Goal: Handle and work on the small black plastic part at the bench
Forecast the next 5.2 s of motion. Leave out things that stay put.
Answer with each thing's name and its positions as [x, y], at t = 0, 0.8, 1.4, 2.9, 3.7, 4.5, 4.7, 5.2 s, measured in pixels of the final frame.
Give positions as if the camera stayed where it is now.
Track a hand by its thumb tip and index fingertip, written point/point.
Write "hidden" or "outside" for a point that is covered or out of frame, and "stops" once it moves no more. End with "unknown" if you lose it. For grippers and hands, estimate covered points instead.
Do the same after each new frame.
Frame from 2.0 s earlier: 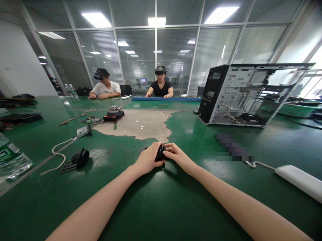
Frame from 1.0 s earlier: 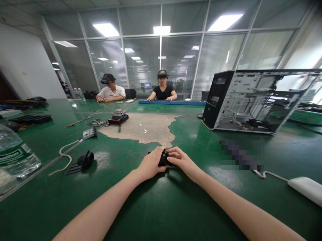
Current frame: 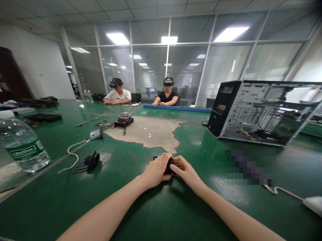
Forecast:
small black plastic part: [169, 167] [169, 167] [169, 167] [169, 167] [168, 164] [165, 148] stops
left hand: [171, 175]/[174, 159] [172, 175]/[174, 159] [172, 175]/[174, 158] [170, 176]/[174, 159] [172, 173]/[173, 157] [167, 156]/[169, 143] stops
right hand: [172, 165]/[172, 163] [172, 164]/[172, 161] [172, 164]/[172, 161] [173, 166]/[173, 164] [172, 160]/[172, 160] [169, 148]/[168, 145] stops

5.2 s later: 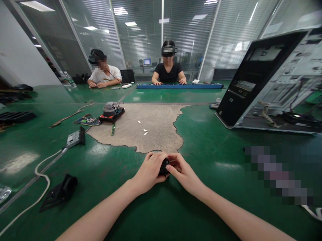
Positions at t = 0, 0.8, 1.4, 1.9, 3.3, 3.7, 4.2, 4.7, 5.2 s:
small black plastic part: [164, 167] [165, 167] [164, 167] [164, 167] [164, 170] [164, 171] [165, 193] [170, 216] [169, 219]
left hand: [166, 174]/[170, 156] [163, 173]/[170, 156] [164, 173]/[170, 156] [164, 173]/[170, 156] [169, 178]/[169, 162] [170, 181]/[170, 163] [172, 203]/[171, 180] [176, 225]/[177, 199] [176, 227]/[176, 200]
right hand: [168, 166]/[167, 160] [168, 171]/[166, 162] [169, 169]/[167, 162] [169, 170]/[166, 162] [170, 168]/[167, 163] [169, 169]/[166, 166] [172, 192]/[168, 189] [179, 220]/[175, 209] [176, 226]/[174, 215]

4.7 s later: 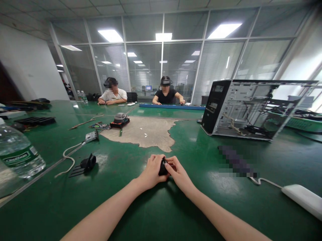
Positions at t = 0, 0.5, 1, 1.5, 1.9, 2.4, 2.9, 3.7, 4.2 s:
right hand: [167, 164]/[165, 163] [165, 166]/[165, 165] [164, 168]/[164, 164] [164, 168]/[164, 164] [165, 165]/[164, 162] [165, 165]/[165, 164] [165, 165]/[165, 163] [164, 172]/[166, 165] [164, 171]/[166, 164]

